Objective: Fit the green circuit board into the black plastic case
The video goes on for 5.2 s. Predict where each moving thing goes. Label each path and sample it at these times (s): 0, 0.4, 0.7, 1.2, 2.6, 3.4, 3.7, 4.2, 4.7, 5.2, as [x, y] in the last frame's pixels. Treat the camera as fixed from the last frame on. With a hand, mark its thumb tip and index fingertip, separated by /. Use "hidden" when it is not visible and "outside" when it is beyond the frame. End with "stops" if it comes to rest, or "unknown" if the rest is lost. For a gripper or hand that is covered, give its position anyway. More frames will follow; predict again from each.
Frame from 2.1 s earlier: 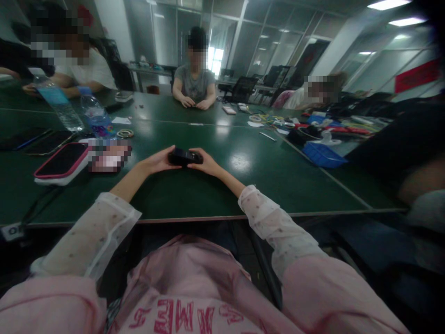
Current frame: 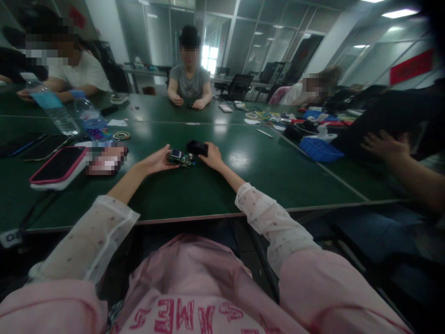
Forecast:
black plastic case: [197, 148] [197, 148] [197, 148] [197, 147] [199, 147] [186, 147] [185, 149] [183, 157] stops
left hand: [170, 145]/[176, 152] [176, 150]/[180, 151] [180, 165]/[180, 155] [180, 168]/[182, 156] stops
right hand: [200, 156]/[203, 144] [200, 156]/[203, 144] [200, 156]/[203, 144] [200, 156]/[203, 143] [200, 153]/[205, 144] [187, 155]/[193, 142] [187, 157]/[192, 144] [186, 164]/[190, 150] [196, 146]/[194, 147] [188, 154]/[187, 154]

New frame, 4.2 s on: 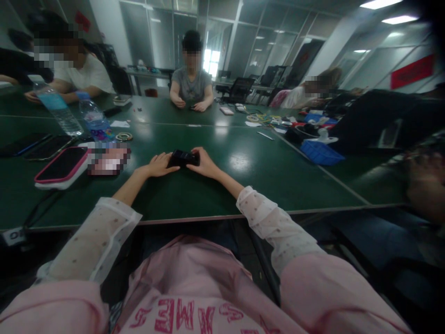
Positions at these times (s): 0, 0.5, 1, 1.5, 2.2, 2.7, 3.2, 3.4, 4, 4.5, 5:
black plastic case: [185, 159] [185, 160] [182, 160] [183, 160] [185, 159] [185, 158] [186, 156] [195, 143] [207, 141] [205, 145] [204, 148]
left hand: [179, 167]/[174, 154] [179, 167]/[174, 154] [179, 168]/[175, 158] [179, 170]/[177, 157] [180, 160]/[181, 153] [174, 146]/[181, 158] [176, 151]/[180, 155] [180, 165]/[180, 153] stops
right hand: [188, 165]/[191, 151] [197, 148]/[195, 149] [190, 156]/[189, 155] [188, 162]/[188, 156] [189, 166]/[189, 153] [187, 165]/[188, 153] [188, 162]/[191, 152] [197, 147]/[200, 142] [208, 146]/[214, 140] [207, 149]/[212, 142] [205, 154]/[210, 143]

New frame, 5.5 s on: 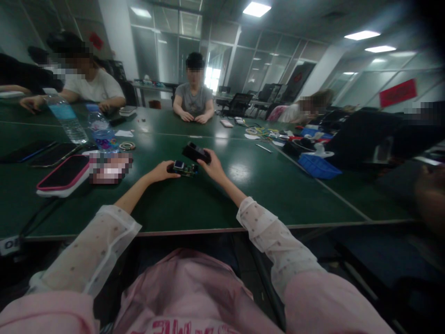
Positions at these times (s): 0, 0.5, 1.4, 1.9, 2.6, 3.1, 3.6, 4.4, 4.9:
black plastic case: [196, 154] [186, 166] [186, 170] [186, 169] [188, 164] stops
left hand: [180, 177]/[179, 167] [180, 177]/[178, 159] [181, 164]/[182, 164] [182, 165]/[183, 164] [178, 159]/[182, 162] [178, 161]/[180, 162] [177, 159]/[180, 163] stops
right hand: [198, 160]/[202, 149] [189, 173]/[191, 161] [190, 179]/[191, 165] [190, 173]/[190, 165] [193, 168]/[193, 161] [190, 168]/[191, 163] [188, 175]/[190, 162] [189, 173]/[191, 162] [190, 172]/[191, 162]

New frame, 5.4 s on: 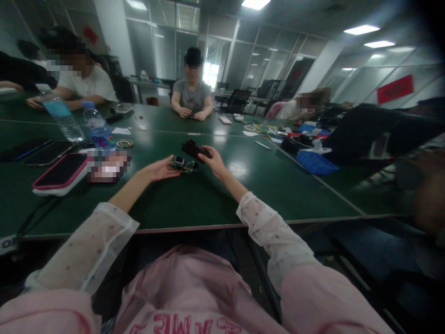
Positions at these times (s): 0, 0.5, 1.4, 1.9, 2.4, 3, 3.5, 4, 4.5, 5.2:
black plastic case: [196, 150] [205, 150] [205, 155] [204, 155] [198, 152] [186, 164] stops
right hand: [199, 155]/[202, 147] [206, 155]/[213, 148] [205, 161]/[210, 151] [206, 161]/[209, 151] [198, 158]/[202, 149] [187, 173]/[190, 159] [193, 159]/[192, 157] [192, 164]/[193, 158] [192, 163]/[191, 159] [187, 173]/[186, 159]

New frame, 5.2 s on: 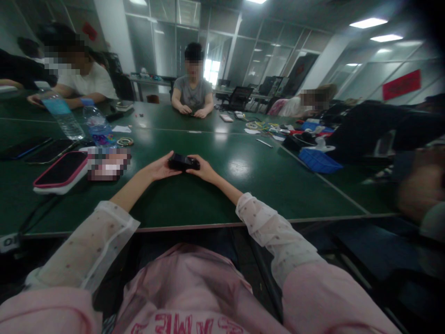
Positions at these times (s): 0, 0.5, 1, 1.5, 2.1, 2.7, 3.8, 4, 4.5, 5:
black plastic case: [184, 162] [185, 162] [191, 153] [209, 148] [207, 154] [206, 153] [206, 153] [206, 153] [205, 150] [192, 155]
left hand: [173, 153]/[180, 158] [172, 155]/[180, 159] [174, 157]/[181, 160] [175, 162]/[181, 161] [175, 163]/[182, 161] [175, 164]/[182, 162] [174, 161]/[181, 161] [174, 161]/[181, 161] [174, 159]/[181, 160] [173, 158]/[181, 160]
right hand: [187, 171]/[187, 157] [188, 170]/[188, 157] [193, 160]/[195, 149] [208, 154]/[214, 145] [207, 160]/[212, 150] [208, 160]/[212, 150] [207, 159]/[213, 151] [207, 159]/[212, 150] [205, 156]/[211, 148] [193, 162]/[197, 151]

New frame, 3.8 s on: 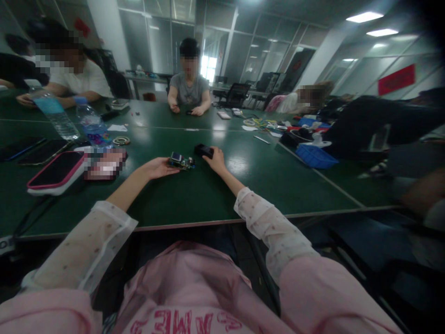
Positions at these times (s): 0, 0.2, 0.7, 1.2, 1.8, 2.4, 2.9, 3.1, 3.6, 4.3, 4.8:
black plastic case: [204, 151] [204, 151] [202, 148] [189, 153] [182, 161] stops
left hand: [171, 160]/[179, 159] [171, 160]/[179, 159] [171, 157]/[178, 158] [170, 156]/[178, 158] [172, 152]/[178, 157] stops
right hand: [205, 157]/[210, 148] [204, 157]/[210, 148] [203, 154]/[208, 146] [191, 160]/[194, 149] [185, 170]/[187, 157] [185, 169]/[188, 155] [192, 158]/[191, 154] [192, 159]/[192, 154] [191, 159]/[191, 154] [191, 157]/[191, 154] [184, 169]/[187, 155]

